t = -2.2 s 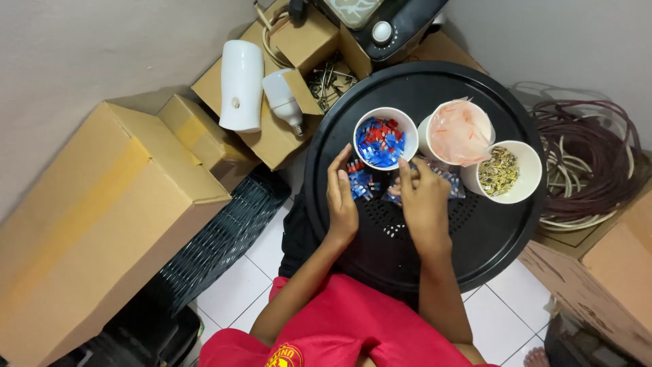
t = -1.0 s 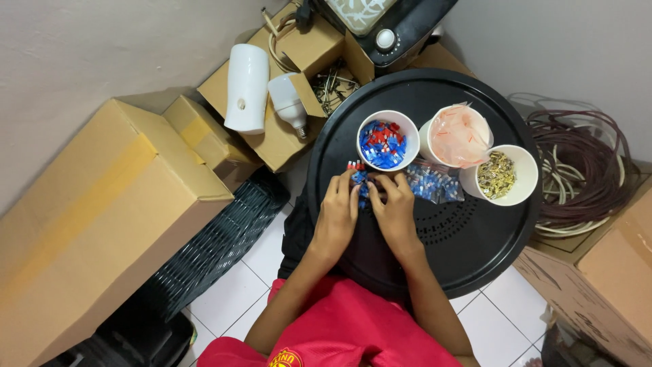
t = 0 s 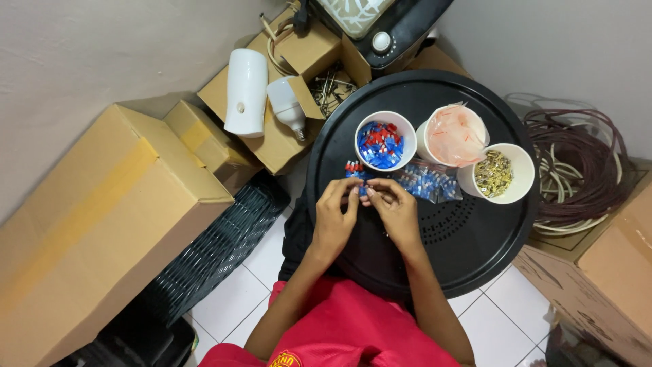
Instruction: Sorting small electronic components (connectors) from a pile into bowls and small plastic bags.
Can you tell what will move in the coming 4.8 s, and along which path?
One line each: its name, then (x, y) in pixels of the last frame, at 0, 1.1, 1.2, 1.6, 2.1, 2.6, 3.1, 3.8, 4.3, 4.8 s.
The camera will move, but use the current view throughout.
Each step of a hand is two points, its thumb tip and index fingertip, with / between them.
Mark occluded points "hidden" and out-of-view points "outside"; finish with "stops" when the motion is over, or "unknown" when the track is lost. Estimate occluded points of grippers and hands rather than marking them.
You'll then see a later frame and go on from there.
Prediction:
small bunch of blue blade fuses: (363, 191) (432, 219) (430, 219) (429, 219) (429, 218) (423, 218) (417, 218) stops
left hand: (356, 189)/(361, 181) (423, 223)/(428, 213) (423, 224)/(427, 213) (422, 225)/(425, 214) (424, 224)/(428, 214) (382, 193)/(388, 185) (355, 193)/(357, 182) (355, 188)/(355, 179) (357, 185)/(357, 179) (355, 187)/(350, 183)
right hand: (369, 191)/(368, 181) (433, 225)/(435, 213) (432, 225)/(434, 213) (431, 225)/(433, 213) (430, 222)/(433, 211) (392, 193)/(391, 187) (360, 186)/(358, 181) (363, 188)/(364, 177) (364, 186)/(365, 179) (363, 198)/(366, 190)

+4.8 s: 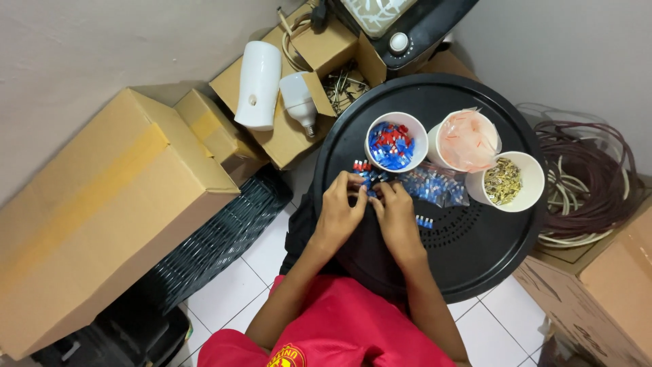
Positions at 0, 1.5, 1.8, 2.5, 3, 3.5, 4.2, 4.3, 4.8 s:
small bunch of blue blade fuses: (369, 192) (387, 190) (413, 202) (443, 224) (434, 227) (425, 221) stops
left hand: (364, 187)/(360, 183) (382, 192)/(387, 181) (415, 205)/(418, 190) (439, 224)/(449, 213) (430, 233)/(433, 222) (417, 210)/(423, 197) (369, 203)/(365, 190) (369, 203)/(366, 193) (367, 197)/(365, 189)
right hand: (370, 199)/(374, 191) (395, 190)/(394, 182) (426, 203)/(429, 198) (454, 223)/(452, 217) (443, 226)/(440, 220) (431, 198)/(433, 195) (380, 198)/(376, 185) (379, 197)/(374, 183) (374, 195)/(374, 182)

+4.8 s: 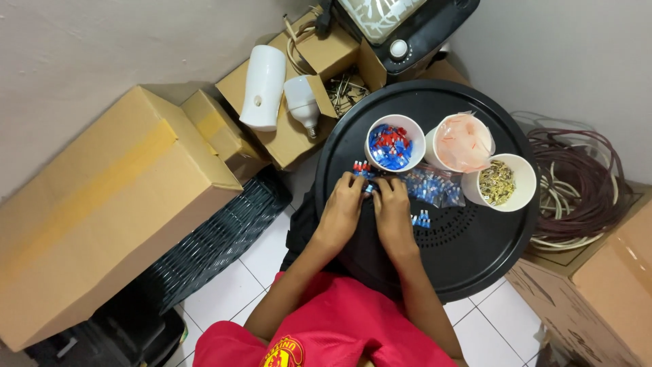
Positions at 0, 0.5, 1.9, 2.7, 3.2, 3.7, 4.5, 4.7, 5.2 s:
small bunch of blue blade fuses: hidden (370, 186) (380, 190) (439, 219) (427, 219) (418, 220) stops
left hand: (367, 195)/(365, 187) (368, 187)/(366, 181) (375, 188)/(383, 183) (446, 223)/(457, 213) (430, 232)/(435, 219) (427, 207)/(433, 194) (369, 208)/(362, 184) (368, 201)/(363, 184) (370, 198)/(366, 183)
right hand: (374, 193)/(374, 181) (376, 187)/(376, 179) (390, 193)/(388, 180) (451, 224)/(453, 215) (444, 225)/(443, 219) (440, 203)/(440, 198) (376, 197)/(376, 182) (376, 195)/(373, 181) (373, 193)/(371, 180)

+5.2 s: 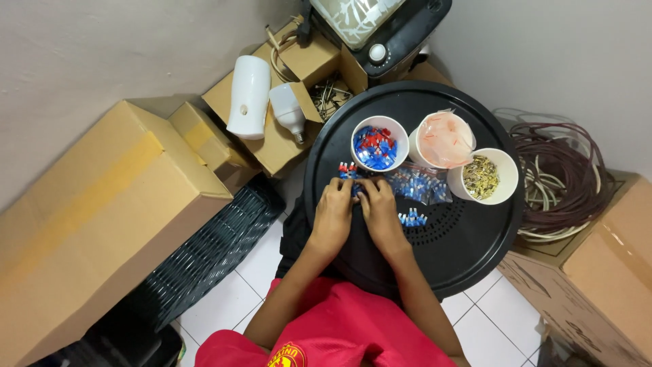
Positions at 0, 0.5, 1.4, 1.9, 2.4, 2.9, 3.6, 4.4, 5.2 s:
small bunch of blue blade fuses: hidden (361, 187) (360, 185) (401, 196) (440, 214) (426, 218) (419, 216) (412, 212) (412, 212)
left hand: (357, 199)/(352, 184) (357, 190)/(355, 182) (358, 188)/(358, 175) (396, 199)/(397, 185) (441, 218)/(447, 203) (425, 226)/(428, 211) (363, 184)/(368, 174) (344, 190)/(344, 177) (351, 195)/(350, 186)
right hand: (359, 194)/(357, 182) (368, 186)/(371, 181) (365, 192)/(367, 174) (409, 204)/(415, 185) (445, 223)/(452, 204) (427, 224)/(430, 211) (372, 185)/(371, 177) (351, 192)/(350, 180) (360, 187)/(361, 178)

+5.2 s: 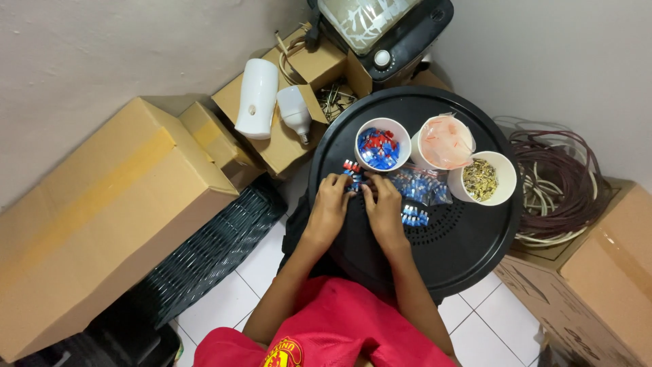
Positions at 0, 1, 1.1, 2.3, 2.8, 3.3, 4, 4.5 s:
small bunch of blue blade fuses: (357, 183) (361, 186) (361, 185) (418, 215) (434, 214) hidden hidden hidden
left hand: (354, 194)/(352, 184) (358, 183)/(359, 176) (359, 185)/(360, 176) (413, 219)/(419, 210) (437, 196)/(445, 192) (486, 121)/(497, 111) (487, 125)/(486, 120) (484, 123)/(483, 118)
right hand: (363, 185)/(363, 177) (364, 188)/(367, 179) (366, 187)/(369, 178) (421, 218)/(421, 207) (445, 195)/(446, 190) (496, 128)/(499, 120) (466, 153)/(471, 137) (462, 153)/(467, 131)

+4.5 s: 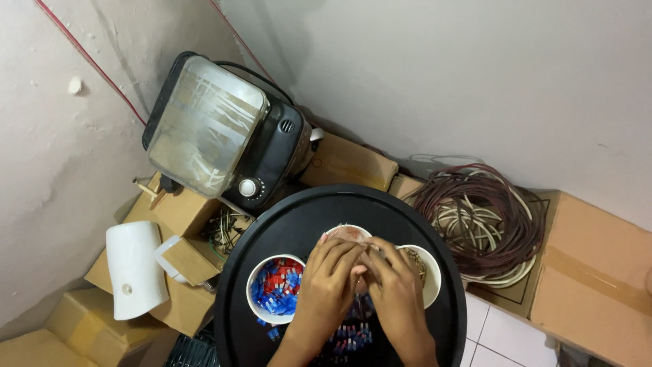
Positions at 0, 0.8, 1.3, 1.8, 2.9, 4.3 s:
small clear zip bag: (361, 255) (369, 298) outside outside outside outside
left hand: (362, 265)/(364, 248) (366, 302)/(369, 288) outside outside outside outside
right hand: (366, 271)/(362, 246) (380, 299)/(377, 287) outside outside/(371, 364) (366, 365)/(374, 362) outside/(373, 363)

